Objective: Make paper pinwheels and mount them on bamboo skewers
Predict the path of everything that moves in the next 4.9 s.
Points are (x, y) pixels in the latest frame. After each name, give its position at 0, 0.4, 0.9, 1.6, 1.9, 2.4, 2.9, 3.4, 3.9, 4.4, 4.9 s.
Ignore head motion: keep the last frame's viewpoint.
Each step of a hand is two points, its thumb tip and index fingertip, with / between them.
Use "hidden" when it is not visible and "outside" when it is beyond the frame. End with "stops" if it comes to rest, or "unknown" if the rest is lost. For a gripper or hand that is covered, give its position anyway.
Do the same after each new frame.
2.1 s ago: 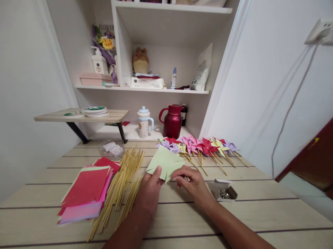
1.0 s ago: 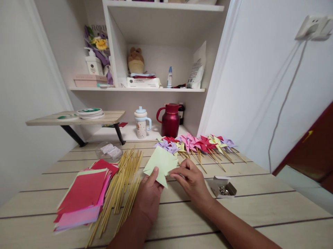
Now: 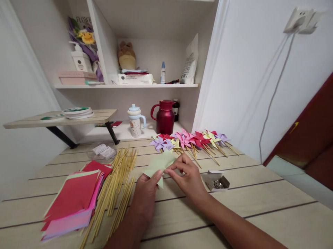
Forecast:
light green pinwheel paper: (161, 167) (157, 168) (161, 169) (164, 171) (166, 173) (173, 161) (167, 169) (164, 170) (164, 170) (168, 166) (166, 168)
left hand: (163, 169)/(164, 165) (159, 168)/(159, 165) (162, 173)/(161, 171) (164, 174)/(163, 171) (165, 177)/(166, 175) (153, 166)/(156, 162) (171, 174)/(171, 172) (167, 174)/(166, 173) (167, 175)/(164, 173) (166, 170)/(162, 168) (166, 171)/(164, 170)
right hand: (168, 169)/(169, 173) (167, 169)/(168, 167) (166, 174)/(166, 166) (169, 177)/(169, 152) (168, 176)/(170, 172) (174, 160)/(173, 155) (168, 169)/(166, 164) (167, 167)/(162, 166) (166, 170)/(163, 168) (169, 165)/(167, 162) (167, 167)/(166, 164)

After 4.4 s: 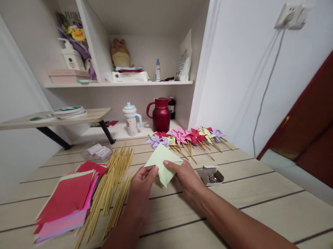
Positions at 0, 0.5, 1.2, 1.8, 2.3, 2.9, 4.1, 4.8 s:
light green pinwheel paper: (163, 163) (161, 165) (159, 166) (141, 163) (147, 162) (149, 161) (149, 162) (159, 168)
left hand: (160, 167)/(157, 165) (161, 168)/(159, 167) (160, 169)/(158, 171) (143, 163)/(144, 166) (146, 164)/(149, 167) (150, 165)/(152, 167) (150, 165)/(151, 167) (155, 172)/(158, 174)
right hand: (164, 162)/(162, 159) (162, 164)/(161, 161) (160, 166)/(158, 163) (162, 173)/(152, 168) (157, 177)/(153, 172) (159, 169)/(161, 173) (157, 171)/(159, 171) (160, 172)/(160, 166)

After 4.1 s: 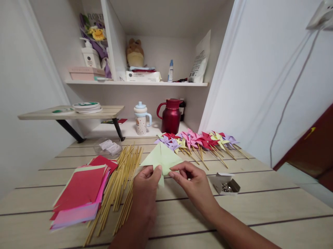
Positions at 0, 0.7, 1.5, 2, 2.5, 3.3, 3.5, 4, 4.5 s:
light green pinwheel paper: (162, 162) (172, 169) (181, 162) (179, 164) (177, 165) (153, 159) (154, 160) (159, 164) (165, 164)
left hand: (163, 166)/(163, 167) (167, 173)/(169, 175) (159, 163)/(155, 153) (179, 170)/(175, 166) (177, 169)/(174, 165) (154, 160)/(153, 155) (155, 161)/(154, 156) (158, 162)/(160, 158) (163, 165)/(165, 161)
right hand: (170, 172)/(172, 172) (174, 173)/(173, 167) (182, 161)/(180, 157) (179, 163)/(176, 159) (177, 166)/(176, 161) (182, 161)/(183, 150) (181, 169)/(174, 160) (174, 175)/(166, 174) (173, 172)/(172, 174)

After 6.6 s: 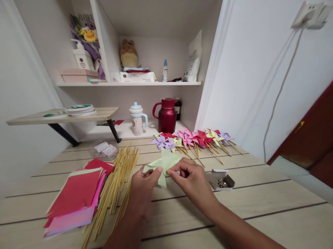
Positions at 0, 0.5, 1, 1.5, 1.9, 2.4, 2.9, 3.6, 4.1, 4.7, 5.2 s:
light green pinwheel paper: (164, 164) (161, 164) (171, 177) (169, 174) (171, 175) (173, 171) (178, 158) (171, 167) stops
left hand: (164, 167)/(161, 163) (160, 166)/(159, 165) (167, 174)/(165, 170) (164, 173)/(162, 171) (167, 176)/(166, 175) (165, 167)/(160, 162) (167, 166)/(165, 160) (169, 166)/(168, 159) (170, 168)/(170, 162) (169, 168)/(167, 161) (168, 168)/(165, 164)
right hand: (169, 170)/(171, 175) (183, 154)/(179, 149) (181, 157)/(174, 155) (170, 179)/(169, 168) (170, 177)/(171, 172) (171, 170)/(172, 167) (178, 158)/(177, 155) (170, 168)/(168, 163) (170, 167)/(168, 163) (170, 168)/(167, 164) (168, 170)/(167, 165)

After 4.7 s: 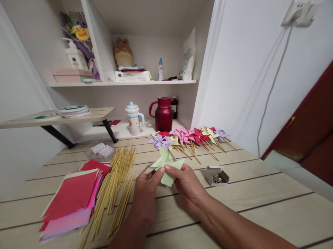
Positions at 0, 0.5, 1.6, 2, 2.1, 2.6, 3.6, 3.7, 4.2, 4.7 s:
light green pinwheel paper: (165, 166) (165, 166) (147, 162) (146, 161) (148, 162) (152, 162) (160, 162) stops
left hand: (165, 167)/(163, 160) (164, 166)/(161, 163) (147, 162)/(149, 162) (147, 162)/(148, 160) (147, 162)/(150, 160) (150, 162)/(157, 161) (160, 165)/(158, 161) stops
right hand: (166, 167)/(163, 162) (164, 169)/(163, 163) (169, 162)/(170, 152) (169, 166)/(164, 159) (167, 169)/(160, 160) (163, 173)/(160, 173) (165, 168)/(168, 174) stops

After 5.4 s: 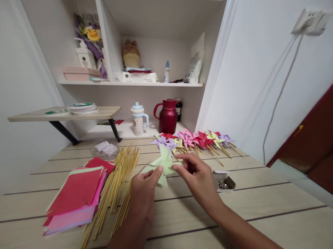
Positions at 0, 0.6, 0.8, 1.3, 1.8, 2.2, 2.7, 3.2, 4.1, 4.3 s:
light green pinwheel paper: (164, 164) (168, 166) (170, 167) (171, 168) (176, 162) (171, 167) stops
left hand: (166, 167)/(164, 168) (170, 169)/(166, 167) (169, 170)/(167, 168) (172, 170)/(168, 168) (165, 164)/(165, 163) (174, 173)/(172, 172) (172, 171)/(170, 172) (172, 172)/(167, 173) (171, 170)/(166, 169) (171, 171)/(166, 168)
right hand: (175, 164)/(175, 159) (171, 171)/(172, 165) (171, 172)/(173, 170) (174, 168)/(173, 169) (178, 164)/(177, 164) (173, 170)/(174, 171) stops

